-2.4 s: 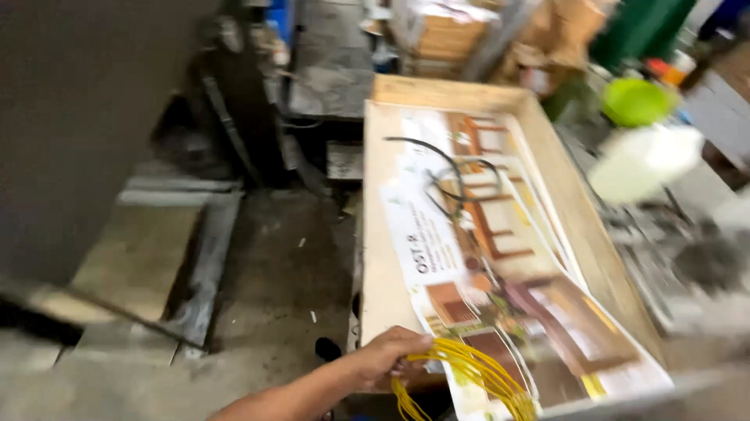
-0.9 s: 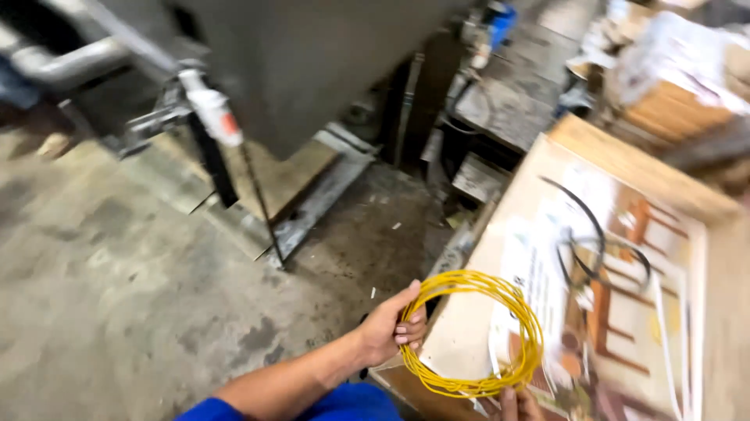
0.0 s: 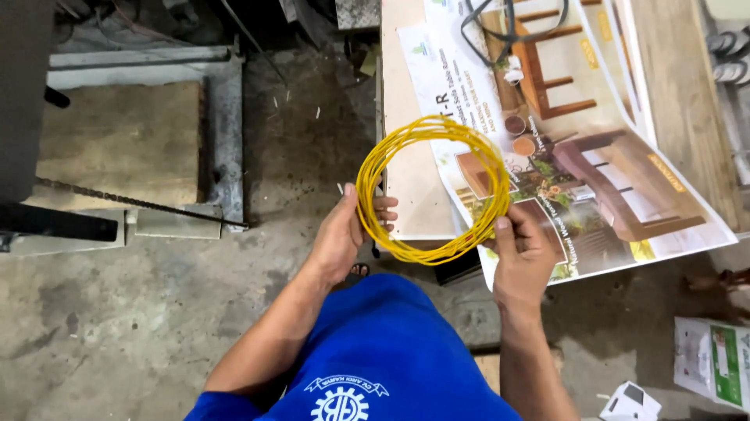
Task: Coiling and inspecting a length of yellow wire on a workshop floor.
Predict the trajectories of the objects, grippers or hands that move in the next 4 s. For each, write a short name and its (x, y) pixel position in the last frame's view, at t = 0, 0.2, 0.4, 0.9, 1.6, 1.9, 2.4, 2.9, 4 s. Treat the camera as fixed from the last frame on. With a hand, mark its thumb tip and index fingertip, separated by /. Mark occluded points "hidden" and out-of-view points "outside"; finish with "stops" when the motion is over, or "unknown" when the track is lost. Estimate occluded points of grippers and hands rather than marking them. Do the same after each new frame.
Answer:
coil of yellow wire: (432, 191) (443, 192) (450, 190) (429, 195) (427, 202) (432, 199) (435, 197) (444, 208) (435, 216)
left hand: (345, 186)/(380, 186) (360, 195)/(381, 188) (375, 205)/(384, 185) (359, 191)/(385, 186) (380, 209)/(379, 181) (384, 214)/(374, 174) (389, 205)/(369, 168) (453, 241)/(464, 219) (434, 232)/(433, 181)
right hand: (504, 222)/(506, 205) (518, 222)/(522, 204) (525, 218)/(527, 199) (486, 230)/(504, 202) (482, 252)/(493, 229) (497, 245)/(500, 222) (483, 251)/(484, 222) (451, 255)/(461, 224) (452, 259)/(456, 229)

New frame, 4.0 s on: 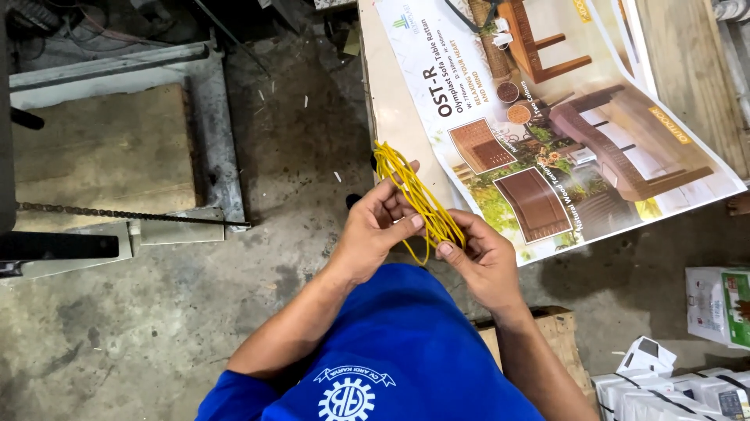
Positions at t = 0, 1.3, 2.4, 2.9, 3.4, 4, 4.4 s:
coil of yellow wire: (420, 202) (422, 203) (415, 211) (417, 215) (422, 217) (437, 221) (473, 243)
left hand: (421, 220)/(413, 167) (411, 216)/(407, 188) (411, 221)/(407, 189) (409, 218)/(408, 200) (401, 224)/(397, 210) (394, 235)/(410, 210) (413, 248)/(431, 215)
right hand: (443, 245)/(443, 213) (438, 240)/(436, 208) (429, 245)/(434, 208) (421, 254)/(429, 212) (425, 266)/(428, 231) (436, 298)/(449, 257) (439, 304)/(453, 280)

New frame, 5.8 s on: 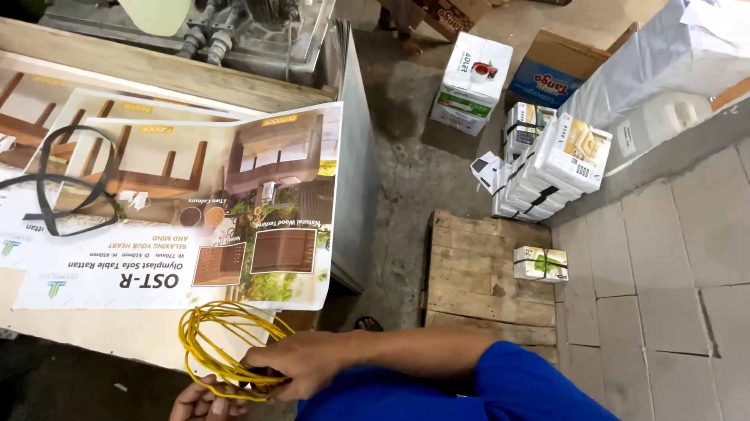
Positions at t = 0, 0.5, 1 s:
coil of yellow wire: (232, 346) (230, 351) (262, 351)
left hand: (220, 401)/(212, 378) (217, 403)/(210, 381) (263, 378)/(252, 365)
right hand: (279, 397)/(260, 374) (281, 400)/(261, 374) (307, 373)/(278, 355)

